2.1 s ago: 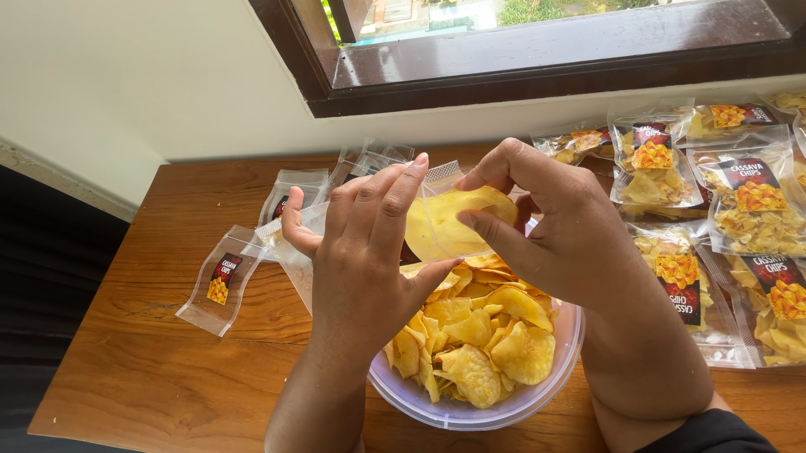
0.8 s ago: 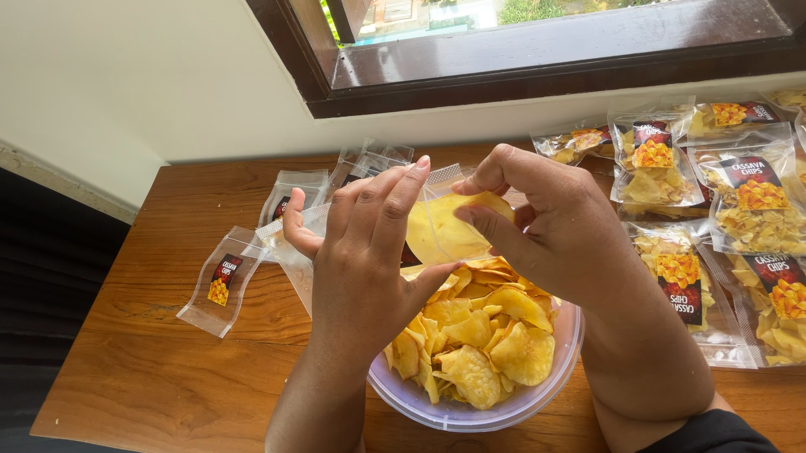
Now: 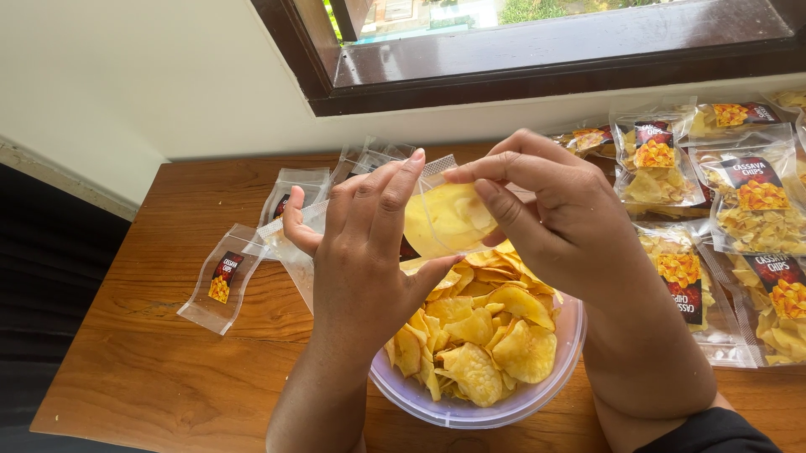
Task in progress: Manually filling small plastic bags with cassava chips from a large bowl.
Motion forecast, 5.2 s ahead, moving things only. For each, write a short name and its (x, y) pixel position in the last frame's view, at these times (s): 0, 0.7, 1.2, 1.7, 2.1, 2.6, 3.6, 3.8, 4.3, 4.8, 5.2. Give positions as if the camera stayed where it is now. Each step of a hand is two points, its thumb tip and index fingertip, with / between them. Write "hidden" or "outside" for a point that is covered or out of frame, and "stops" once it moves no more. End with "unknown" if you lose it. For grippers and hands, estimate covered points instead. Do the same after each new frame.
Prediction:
large oval cassava chip: (446, 219) (414, 232) (404, 231) (401, 237) hidden hidden hidden hidden hidden hidden hidden
yellow cassava chip: hidden hidden hidden hidden hidden hidden (526, 245) (497, 214) (461, 216) (442, 235) (433, 243)
left hand: (470, 251)/(418, 161) (467, 243)/(408, 160) (462, 243)/(392, 155) (462, 241)/(401, 160) (462, 247)/(439, 183) (459, 243)/(432, 179) (451, 233)/(401, 160) (449, 239)/(409, 166) (458, 239)/(406, 163) (463, 241)/(422, 172) (462, 243)/(425, 174)
right hand: (478, 188)/(451, 180) (479, 223)/(432, 200) (467, 231)/(439, 220) (450, 258)/(424, 231) (443, 322)/(408, 257) (458, 305)/(421, 249) (544, 220)/(537, 219) (522, 194)/(530, 179) (497, 194)/(502, 190) (472, 215)/(466, 210) (454, 241)/(463, 230)

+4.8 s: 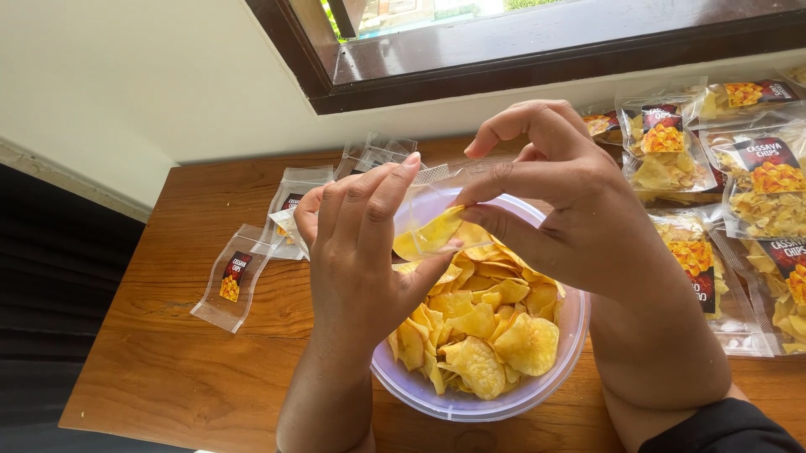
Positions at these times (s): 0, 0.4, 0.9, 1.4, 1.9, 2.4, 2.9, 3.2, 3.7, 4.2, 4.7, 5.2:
clear plastic zip bag: (409, 221) (408, 222) (374, 212) (379, 211) (380, 211) (380, 212) (382, 210) (384, 211) (384, 210) (403, 217) (417, 228) (408, 223)
yellow cassava chip: hidden hidden hidden hidden hidden hidden hidden hidden hidden (505, 207) (448, 237) (434, 238)
left hand: (458, 236)/(413, 168) (456, 238)/(415, 171) (432, 225)/(345, 159) (438, 226)/(352, 158) (443, 228)/(353, 157) (439, 227)/(354, 155) (436, 226)/(356, 160) (436, 227)/(357, 158) (438, 227)/(359, 157) (458, 242)/(400, 159) (473, 261)/(431, 170) (467, 256)/(412, 163)
right hand: (463, 210)/(457, 205) (446, 237)/(455, 225) (474, 210)/(474, 211) (499, 178)/(502, 200) (493, 203)/(495, 205) (474, 228)/(475, 222) (472, 254)/(475, 219) (480, 229)/(482, 226) (483, 264)/(481, 261) (512, 208)/(520, 184) (464, 231)/(473, 223) (461, 209)/(450, 212)

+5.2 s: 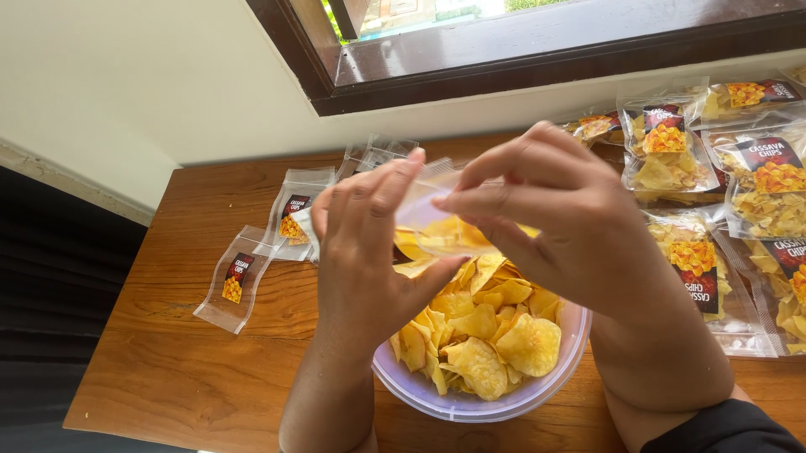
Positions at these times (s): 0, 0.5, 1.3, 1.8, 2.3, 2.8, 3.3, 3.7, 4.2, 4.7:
clear plastic zip bag: (408, 221) (348, 225) (425, 229) (422, 225) (423, 232) (421, 230) (386, 205) (398, 207) (399, 207) (428, 234)
yellow cassava chip: hidden hidden (455, 229) (456, 210) (436, 232) (424, 230) hidden hidden hidden hidden
yellow cassava chip: hidden hidden hidden hidden hidden hidden hidden hidden (498, 244) (442, 233)
left hand: (467, 254)/(412, 162) (429, 237)/(286, 168) (478, 266)/(442, 173) (471, 259)/(433, 168) (472, 260)/(439, 172) (474, 268)/(437, 172) (444, 230)/(364, 153) (448, 229)/(371, 151) (451, 233)/(382, 151) (479, 272)/(446, 180)
right hand: (461, 207)/(450, 210) (493, 256)/(495, 254) (463, 214)/(484, 215) (471, 209)/(488, 202) (456, 245)/(452, 223) (464, 234)/(441, 230) (504, 204)/(499, 190) (515, 230)/(495, 214) (514, 236)/(498, 231) (453, 233)/(479, 224)

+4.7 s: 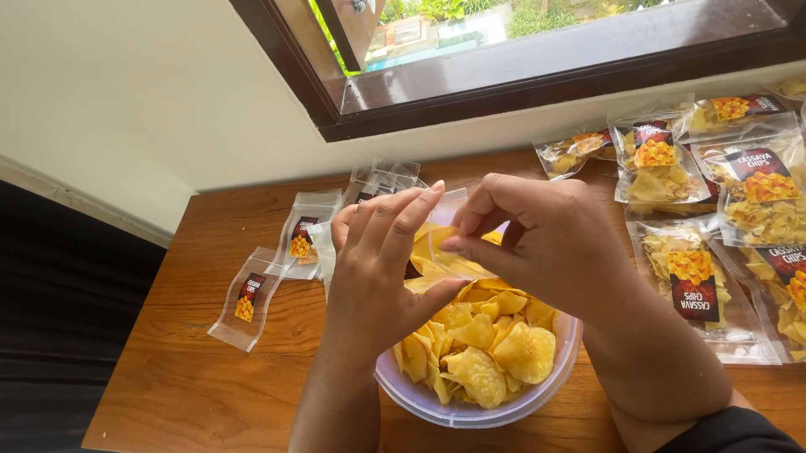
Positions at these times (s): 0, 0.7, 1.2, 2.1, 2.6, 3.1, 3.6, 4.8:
clear plastic zip bag: (423, 244) (424, 240) (418, 242) (400, 223) (406, 224) (428, 238) (433, 243) (436, 250)
yellow cassava chip: hidden hidden hidden hidden hidden (495, 231) (463, 227) (456, 250)
left hand: (471, 278)/(438, 195) (474, 272)/(433, 193) (472, 275)/(434, 195) (450, 249)/(383, 174) (453, 249)/(389, 176) (475, 278)/(428, 190) (481, 284)/(437, 197) (480, 284)/(441, 205)
right hand: (446, 243)/(469, 234) (451, 245)/(440, 244) (470, 257)/(435, 253) (511, 211)/(496, 210) (527, 253)/(501, 233) (517, 219)/(514, 212) (485, 219)/(494, 224) (462, 216)/(467, 233)

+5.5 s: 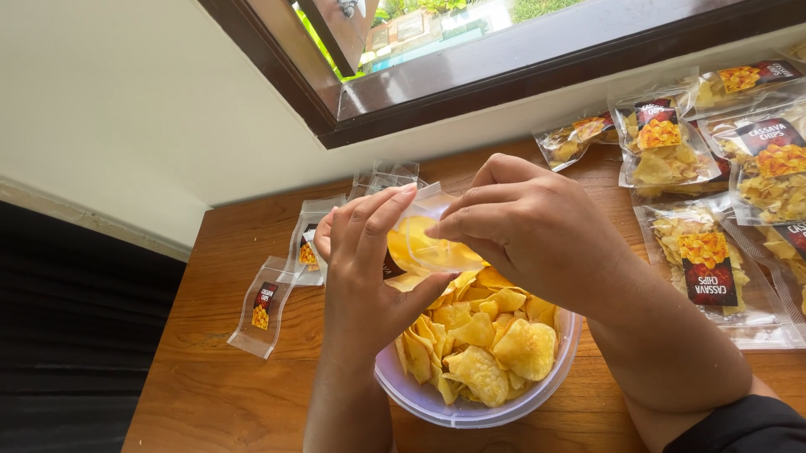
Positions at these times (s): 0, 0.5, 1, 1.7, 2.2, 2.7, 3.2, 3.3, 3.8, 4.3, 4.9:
clear plastic zip bag: (413, 242) (409, 243) (412, 248) (393, 228) (399, 228) (403, 229) (403, 228) (402, 229) (407, 229) (417, 238) (428, 243)
small cassava chip: hidden hidden hidden hidden hidden hidden hidden hidden (480, 197) (431, 231) (428, 241)
left hand: (458, 272)/(412, 197) (457, 274)/(414, 200) (459, 272)/(422, 204) (437, 248)/(380, 185) (441, 252)/(385, 187) (447, 255)/(390, 184) (447, 254)/(393, 186) (446, 254)/(391, 186) (452, 256)/(397, 185) (462, 269)/(414, 191) (468, 276)/(436, 202)
right hand: (446, 228)/(430, 232) (451, 245)/(425, 236) (450, 269)/(431, 259) (513, 250)/(518, 245) (498, 244)/(498, 236) (481, 247)/(485, 234) (489, 215)/(497, 231) (483, 222)/(490, 230) (495, 204)/(499, 198) (432, 217)/(445, 218) (431, 230)/(456, 234)

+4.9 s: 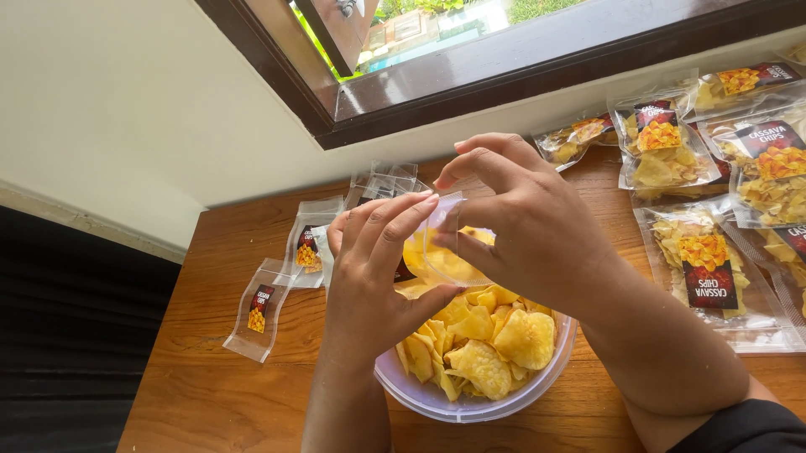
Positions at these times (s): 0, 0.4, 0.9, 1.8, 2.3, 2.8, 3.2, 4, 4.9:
clear plastic zip bag: (426, 249) (423, 249) (421, 247) (415, 241) (307, 241) (338, 259) (341, 257) (280, 291) (411, 238)
left hand: (467, 283)/(434, 207) (466, 282)/(429, 206) (463, 279)/(429, 206) (458, 279)/(413, 198) (366, 280)/(269, 206) (266, 278)/(326, 172) (267, 286)/(329, 173) (318, 328)/(209, 257) (457, 267)/(403, 199)
right hand: (429, 235)/(455, 239) (418, 232)/(437, 233) (445, 258)/(448, 261) (453, 226)/(443, 217) (469, 279)/(450, 275) (464, 272)/(458, 270) (465, 260)/(456, 264) (445, 262)/(443, 267) (438, 221)/(439, 222)

